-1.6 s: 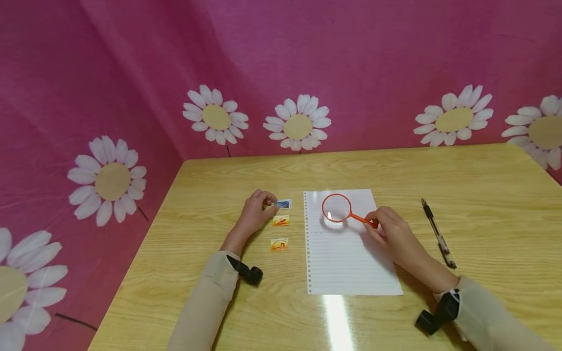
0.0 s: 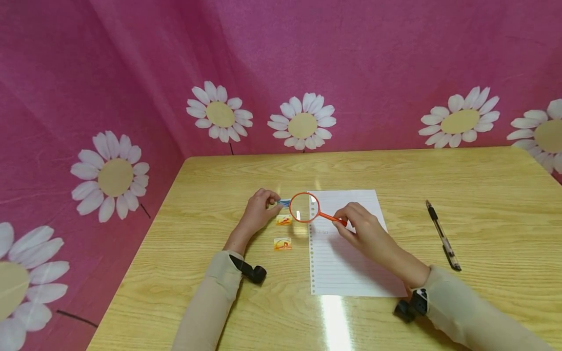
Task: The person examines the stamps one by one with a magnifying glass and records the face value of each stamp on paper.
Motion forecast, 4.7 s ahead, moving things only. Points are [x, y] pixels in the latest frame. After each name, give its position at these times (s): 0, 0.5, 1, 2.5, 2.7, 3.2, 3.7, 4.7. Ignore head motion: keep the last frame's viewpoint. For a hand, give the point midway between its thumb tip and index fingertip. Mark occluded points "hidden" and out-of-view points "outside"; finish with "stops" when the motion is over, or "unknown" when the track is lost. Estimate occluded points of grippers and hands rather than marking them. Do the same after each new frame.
orange magnifying glass: [313, 211] [308, 211] [308, 212] [319, 211] [325, 211] [343, 212] [360, 213] [390, 215]
right hand: [336, 220] [330, 219] [330, 219] [342, 220] [348, 221] [365, 223] [381, 225] [411, 229]

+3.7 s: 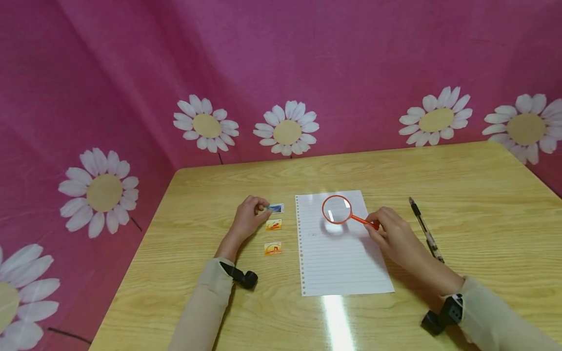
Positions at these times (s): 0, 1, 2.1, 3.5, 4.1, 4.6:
orange magnifying glass: [346, 214] [375, 214] [394, 215] [396, 217] [392, 221] [392, 221]
right hand: [366, 223] [395, 225] [412, 228] [411, 232] [404, 240] [402, 241]

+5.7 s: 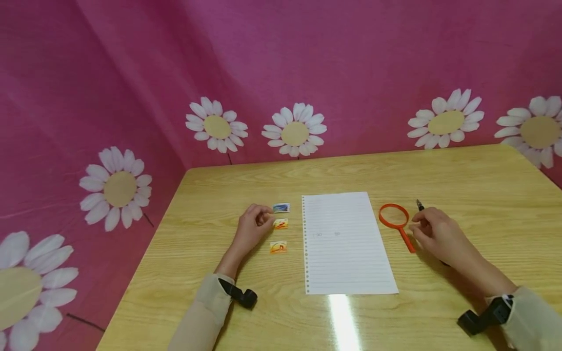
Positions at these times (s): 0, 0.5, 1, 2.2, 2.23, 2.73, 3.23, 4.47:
black pen: [421, 206] [421, 206] [421, 206] [431, 234] [431, 234] [435, 236] [440, 235] [436, 233]
left hand: [278, 214] [280, 224] [289, 236] [315, 274] stops
right hand: [409, 224] [415, 216] [418, 212] [418, 209] [418, 209] [421, 205] [419, 209] [431, 211]

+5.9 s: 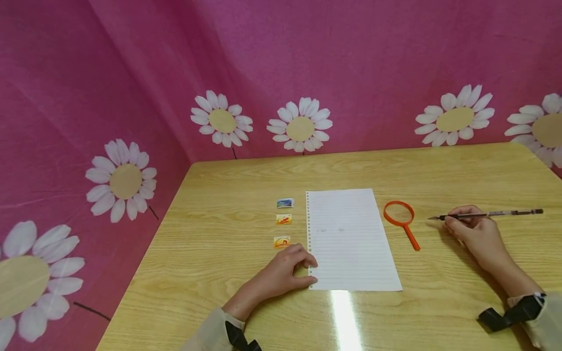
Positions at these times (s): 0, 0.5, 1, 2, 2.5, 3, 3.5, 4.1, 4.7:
black pen: [486, 214] [474, 215] [454, 213] [420, 211] [403, 215] [398, 215] stops
right hand: [442, 216] [430, 215] [414, 214] [385, 215] [374, 220] stops

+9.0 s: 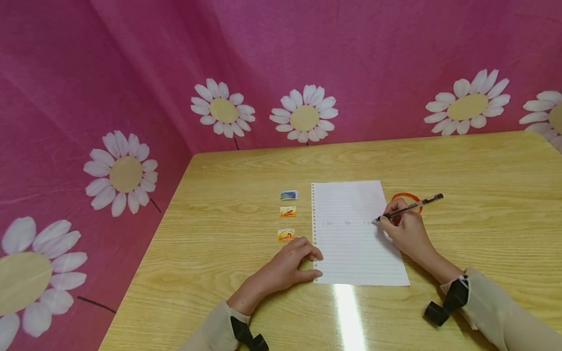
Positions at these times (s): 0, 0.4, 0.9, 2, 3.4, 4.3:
black pen: [408, 209] [407, 209] [406, 209] [415, 209] [461, 214] [499, 217]
right hand: [383, 215] [382, 216] [382, 215] [384, 211] [419, 209] [449, 209]

